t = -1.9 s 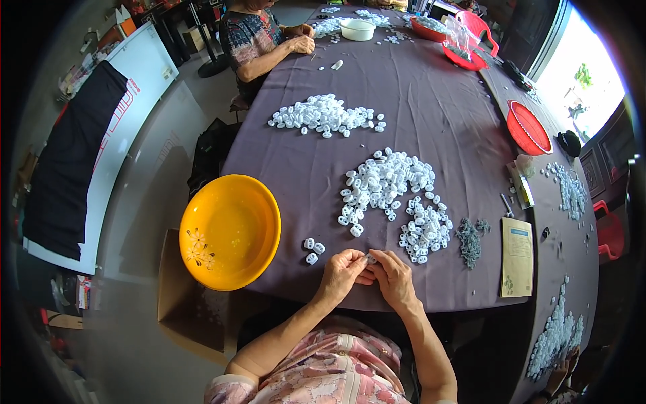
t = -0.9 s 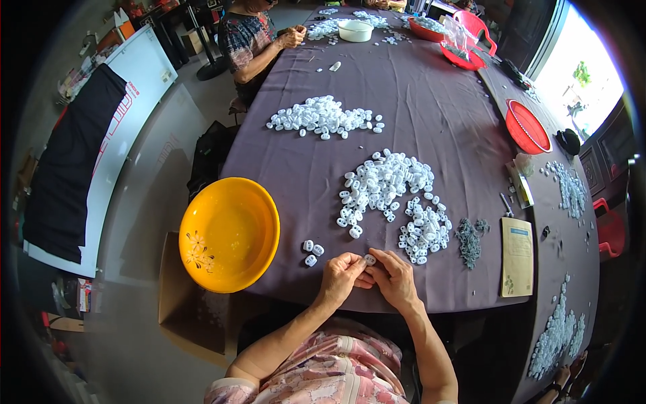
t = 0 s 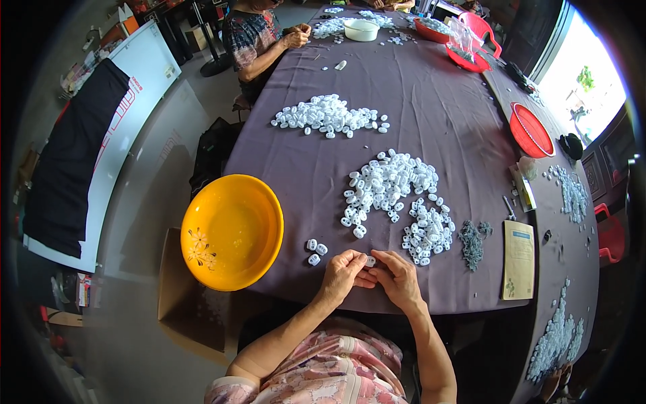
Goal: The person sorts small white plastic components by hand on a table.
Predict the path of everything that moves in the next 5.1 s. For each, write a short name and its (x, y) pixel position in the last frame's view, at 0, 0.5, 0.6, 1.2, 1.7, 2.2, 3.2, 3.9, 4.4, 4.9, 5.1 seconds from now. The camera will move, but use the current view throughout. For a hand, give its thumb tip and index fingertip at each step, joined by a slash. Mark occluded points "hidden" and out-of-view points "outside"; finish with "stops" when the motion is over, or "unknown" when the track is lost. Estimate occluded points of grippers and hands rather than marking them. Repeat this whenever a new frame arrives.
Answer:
right hand: (378, 270)/(375, 252) (379, 268)/(373, 258) (379, 267)/(373, 257) (375, 270)/(371, 256) (372, 273)/(369, 259) (371, 272)/(369, 254) (549, 252)/(551, 247) (549, 245)/(547, 240) (552, 251)/(558, 241) (399, 261)/(395, 263) (387, 262)/(384, 264)

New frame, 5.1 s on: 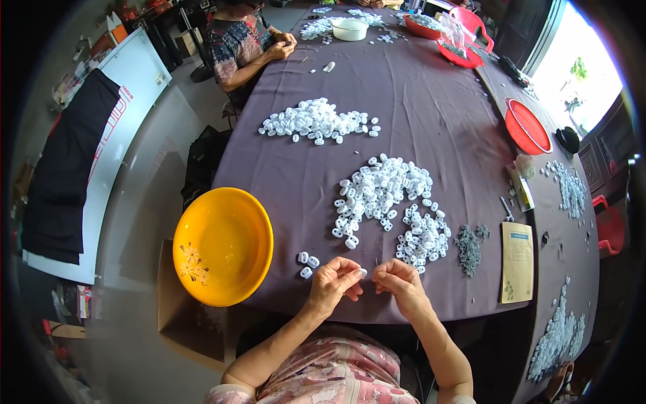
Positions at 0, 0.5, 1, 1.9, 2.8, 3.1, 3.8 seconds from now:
thin metal pin: (376, 263) (371, 277) hidden hidden (377, 273) stops
left hand: (359, 270)/(360, 268) (364, 270)/(366, 268) (365, 272)/(368, 270) (363, 273)/(372, 266) stops

